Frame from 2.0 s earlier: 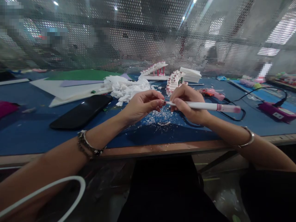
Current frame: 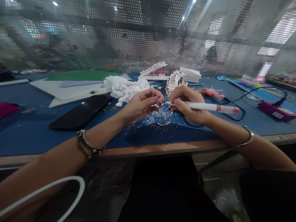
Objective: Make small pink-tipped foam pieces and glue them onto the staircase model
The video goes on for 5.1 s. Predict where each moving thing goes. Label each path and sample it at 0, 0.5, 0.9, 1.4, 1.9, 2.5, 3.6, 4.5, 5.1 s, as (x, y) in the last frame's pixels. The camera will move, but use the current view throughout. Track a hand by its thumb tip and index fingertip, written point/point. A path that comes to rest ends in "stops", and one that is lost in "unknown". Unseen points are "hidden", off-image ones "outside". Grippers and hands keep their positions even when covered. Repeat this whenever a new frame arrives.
white marker with pink end: (203, 107) (202, 107) (187, 110) (167, 115) (163, 118) stops
pink hot glue gun: (212, 93) (212, 93) (212, 93) (212, 93) (212, 93) (210, 91) (188, 74) (188, 77) (197, 77)
small pink-tipped foam piece: (160, 101) (159, 99) (157, 96) (154, 96) (162, 103) (176, 84) (172, 87) stops
left hand: (161, 98)/(160, 99) (159, 94)/(161, 94) (157, 92)/(160, 95) (154, 92)/(152, 95) (162, 103)/(161, 103) (176, 84)/(176, 84) (172, 87)/(172, 87) stops
right hand: (173, 101)/(171, 104) (172, 101)/(171, 103) (168, 107)/(172, 104) (174, 103)/(174, 103) (205, 90)/(202, 92) (214, 98)/(220, 96) (194, 88)/(196, 81) (193, 87)/(196, 82) (202, 84)/(205, 80)

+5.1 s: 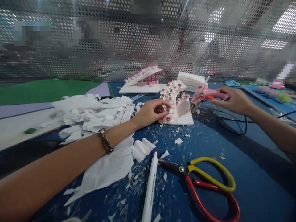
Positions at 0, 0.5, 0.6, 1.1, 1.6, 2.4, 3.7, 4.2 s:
pink hot glue gun: (207, 94) (213, 102) (218, 103) stops
small pink-tipped foam piece: (168, 110) (168, 110) (168, 109) (174, 113) (176, 115) (177, 115) (174, 117) (174, 119)
left hand: (169, 112)/(170, 109) (167, 114)/(171, 102) (168, 113)/(171, 100) (174, 118)/(183, 97) (173, 118)/(181, 101) (168, 112)/(170, 110) (166, 110)/(169, 111) (166, 110)/(169, 110)
right hand: (212, 101)/(216, 94) (219, 102)/(220, 101) (219, 98)/(220, 95) (181, 115)/(172, 113) (180, 119)/(174, 115) (189, 117)/(182, 119) (175, 119)/(177, 120) (178, 120)/(176, 120)

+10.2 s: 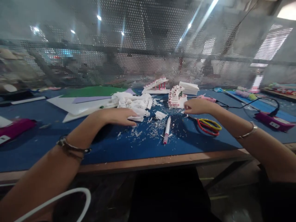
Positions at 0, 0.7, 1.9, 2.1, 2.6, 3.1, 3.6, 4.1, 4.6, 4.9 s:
thin white foam strip: (160, 115) (168, 102) (167, 112) (170, 110) (179, 102) (181, 105) (172, 115) (170, 109) stops
right hand: (185, 113)/(186, 113) (167, 107)/(164, 96) (184, 99)/(180, 91) (171, 113)/(166, 102) (187, 92)/(185, 97) (192, 89)/(199, 100) (171, 116)/(169, 111) (173, 109)/(176, 110) (172, 111)/(175, 111) (174, 109)/(174, 108)

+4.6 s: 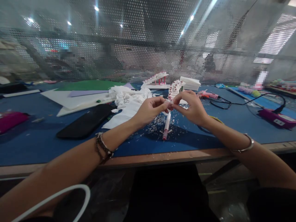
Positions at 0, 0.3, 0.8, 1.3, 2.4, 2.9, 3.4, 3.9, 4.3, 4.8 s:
thin white foam strip: (170, 105) (169, 103) (171, 104) (168, 101) (170, 98) (170, 98) (170, 96) (168, 91) (167, 89) (169, 92)
left hand: (171, 104)/(169, 108) (169, 102)/(165, 105) (170, 103)/(170, 106) (170, 101)/(170, 103) (172, 104)/(171, 101) (171, 103)/(166, 95) (171, 103)/(166, 92) (172, 105)/(162, 82) (171, 103)/(161, 83) (172, 102)/(163, 86)
right hand: (172, 106)/(175, 106) (174, 104)/(174, 103) (174, 107)/(170, 106) (173, 110)/(170, 109) (175, 106)/(172, 102) (175, 106)/(173, 105) (174, 107)/(173, 106) (174, 104)/(175, 104) stops

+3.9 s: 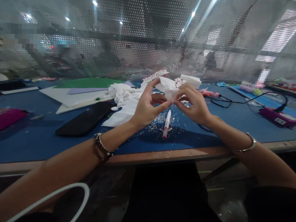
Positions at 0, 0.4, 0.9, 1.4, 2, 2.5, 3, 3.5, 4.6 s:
thin white foam strip: (169, 88) (168, 87) (169, 89) (173, 95) (181, 115) (183, 113) (181, 112) (178, 110) (182, 115)
left hand: (172, 103)/(162, 80) (171, 100)/(162, 80) (173, 100)/(164, 83) (172, 101)/(168, 90) (173, 104)/(173, 102) (173, 104)/(172, 102) (172, 101)/(170, 100) (174, 102)/(171, 102) (175, 105)/(172, 100)

